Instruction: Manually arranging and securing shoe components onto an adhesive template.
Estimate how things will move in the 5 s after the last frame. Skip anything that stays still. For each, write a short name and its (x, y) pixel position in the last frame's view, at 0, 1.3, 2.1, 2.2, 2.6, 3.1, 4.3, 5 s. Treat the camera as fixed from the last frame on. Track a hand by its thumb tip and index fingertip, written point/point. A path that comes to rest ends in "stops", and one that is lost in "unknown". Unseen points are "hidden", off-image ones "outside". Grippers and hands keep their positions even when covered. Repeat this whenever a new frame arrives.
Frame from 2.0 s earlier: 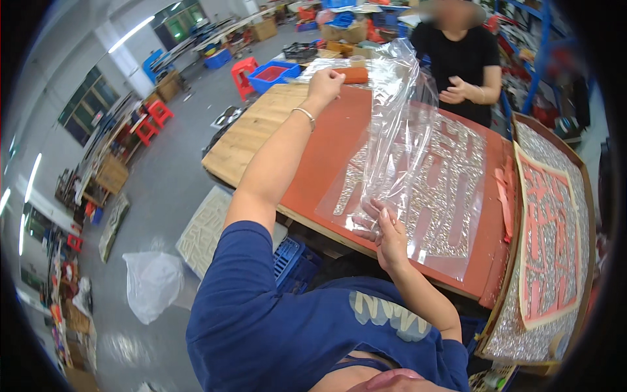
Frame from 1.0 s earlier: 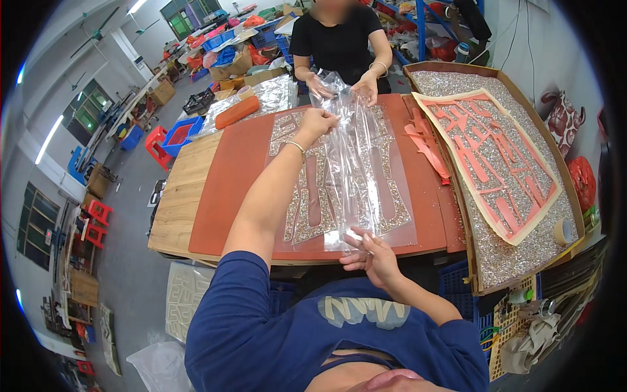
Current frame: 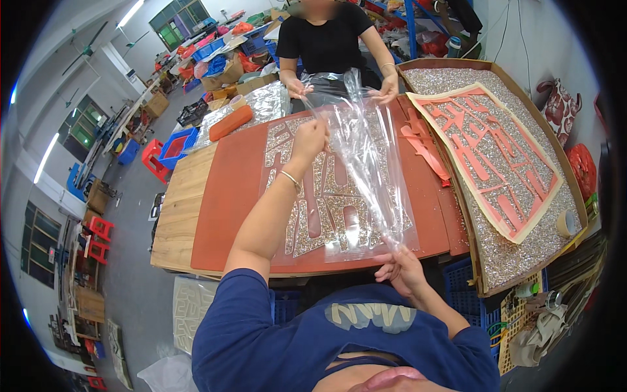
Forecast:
clear plastic film: (361, 157) (356, 154) (341, 156) (343, 156) (353, 147) (353, 146) (335, 197) (331, 200)
left hand: (331, 125)/(329, 135) (334, 110)/(324, 105) (266, 171)/(261, 173) (266, 173)/(261, 175) (293, 176)/(291, 168) (291, 176)/(292, 172) (259, 256)/(259, 254) (246, 252)/(248, 248)
right hand: (398, 248)/(383, 240) (387, 237)/(376, 237) (413, 228)/(402, 223) (416, 227)/(405, 222) (431, 203)/(422, 201) (424, 207)/(417, 213) (433, 228)/(429, 234) (425, 231)/(423, 225)

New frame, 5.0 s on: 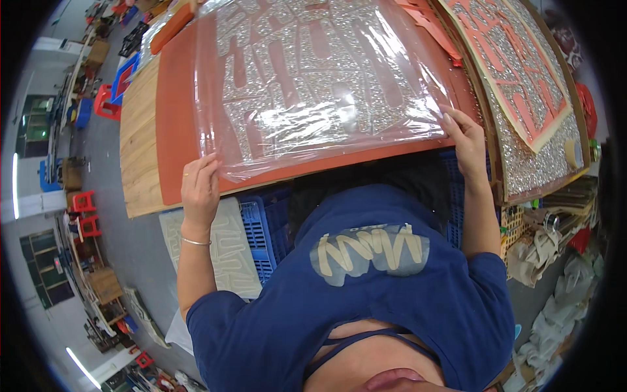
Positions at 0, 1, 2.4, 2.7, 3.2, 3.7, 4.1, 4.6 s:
clear template sheet with outlines: (218, 250) (218, 250) (218, 250) (218, 250) (218, 250) (203, 254) (202, 250) (188, 274)
left hand: (216, 168)/(217, 162) (225, 178)/(229, 171) (267, 120)/(243, 100) (305, 55)/(278, 41) (208, 219)/(191, 224) (249, 229)/(230, 225) (216, 242)/(216, 246) (136, 258)/(148, 261)
right hand: (443, 117)/(438, 110) (430, 125)/(427, 115) (370, 73)/(379, 40) (336, 46)/(343, 25) (404, 121)/(395, 97) (399, 135)/(391, 123) stops

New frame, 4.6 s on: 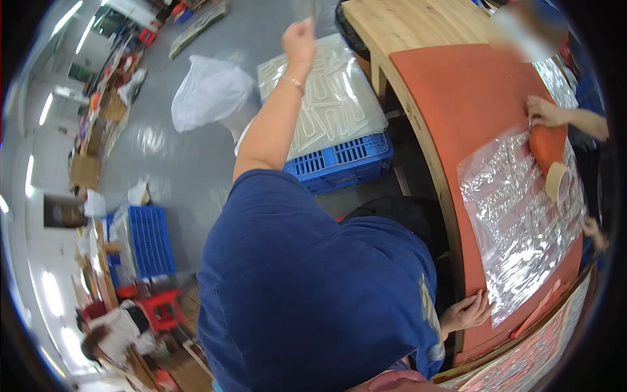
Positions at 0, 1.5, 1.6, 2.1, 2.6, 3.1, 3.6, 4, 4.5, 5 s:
clear template sheet with outlines: (318, 93) (534, 173) (522, 186) (514, 194) stops
clear plastic film: hidden (527, 168) (515, 182) (509, 191) stops
left hand: (311, 21)/(307, 35) (491, 277)/(496, 281) (486, 279)/(492, 283) (475, 301)/(483, 297) (490, 291)/(484, 289) (531, 227)/(542, 236) (535, 187)/(545, 178) (518, 137)/(523, 134) (517, 134)/(521, 133) (516, 128)/(517, 129)
right hand: (479, 296)/(485, 290) (543, 255)/(540, 247) (540, 260)/(536, 254) (538, 266)/(542, 273) (524, 246)/(538, 240) (526, 248)/(538, 244) (529, 251)/(536, 247) stops

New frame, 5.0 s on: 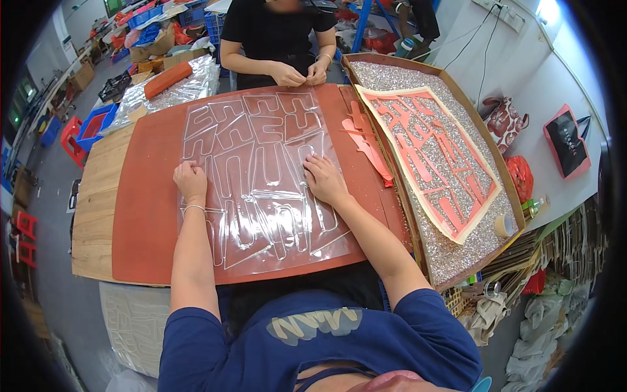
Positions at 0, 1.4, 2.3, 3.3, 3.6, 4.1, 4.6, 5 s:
left hand: (193, 168)/(194, 166) (200, 168)/(200, 167) (210, 159)/(197, 146) (218, 115)/(214, 105) (222, 115)/(216, 104) (222, 109)/(221, 98) (227, 126)/(225, 118) (210, 105)/(215, 96)
right hand: (308, 172)/(306, 163) (297, 141)/(299, 137) (294, 144)/(295, 130) (263, 133)/(260, 121) (260, 143)/(257, 132) (265, 169)/(255, 157) (264, 161)/(259, 147) (271, 157)/(267, 145)

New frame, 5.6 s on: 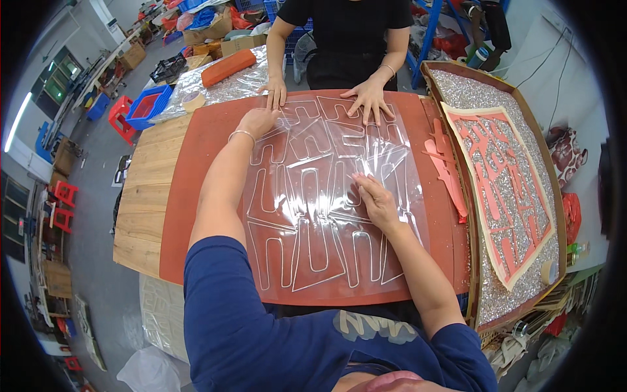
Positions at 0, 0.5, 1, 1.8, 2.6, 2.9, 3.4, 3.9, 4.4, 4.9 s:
clear plastic film: (328, 194) (327, 226) (334, 339) (355, 382) (273, 354) outside (208, 360) (148, 375) (132, 252) (156, 233)
left hand: (271, 117)/(271, 116) (252, 192)/(252, 187) (254, 368)/(252, 368) (349, 379)/(352, 359) outside outside/(144, 379) (128, 391)/(129, 383) unknown
right hand: (361, 188)/(354, 178) (389, 236)/(382, 224) (421, 365)/(412, 363) (381, 354)/(390, 350) (411, 261)/(403, 244) (387, 308)/(384, 292) outside (199, 375)/(212, 370) (204, 267)/(212, 286) (208, 261)/(212, 285)

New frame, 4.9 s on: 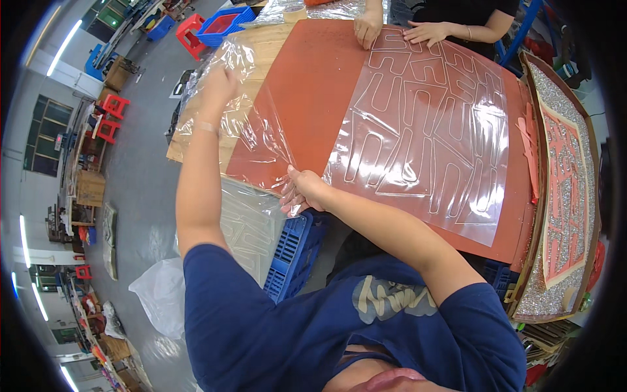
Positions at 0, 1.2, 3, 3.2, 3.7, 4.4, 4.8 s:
clear plastic film: (245, 118) (239, 149) stops
left hand: (232, 76)/(224, 74) (319, 214)/(305, 194) (348, 188)/(353, 186) (347, 188)/(353, 186) (347, 187)/(352, 185) (346, 188)/(351, 186) (348, 205)/(350, 210)
right hand: (291, 165)/(284, 193) (367, 204)/(370, 201) (354, 195)/(349, 185) (353, 196)/(352, 187) (358, 192)/(350, 183) (354, 191)/(352, 186) (362, 144)/(365, 126)

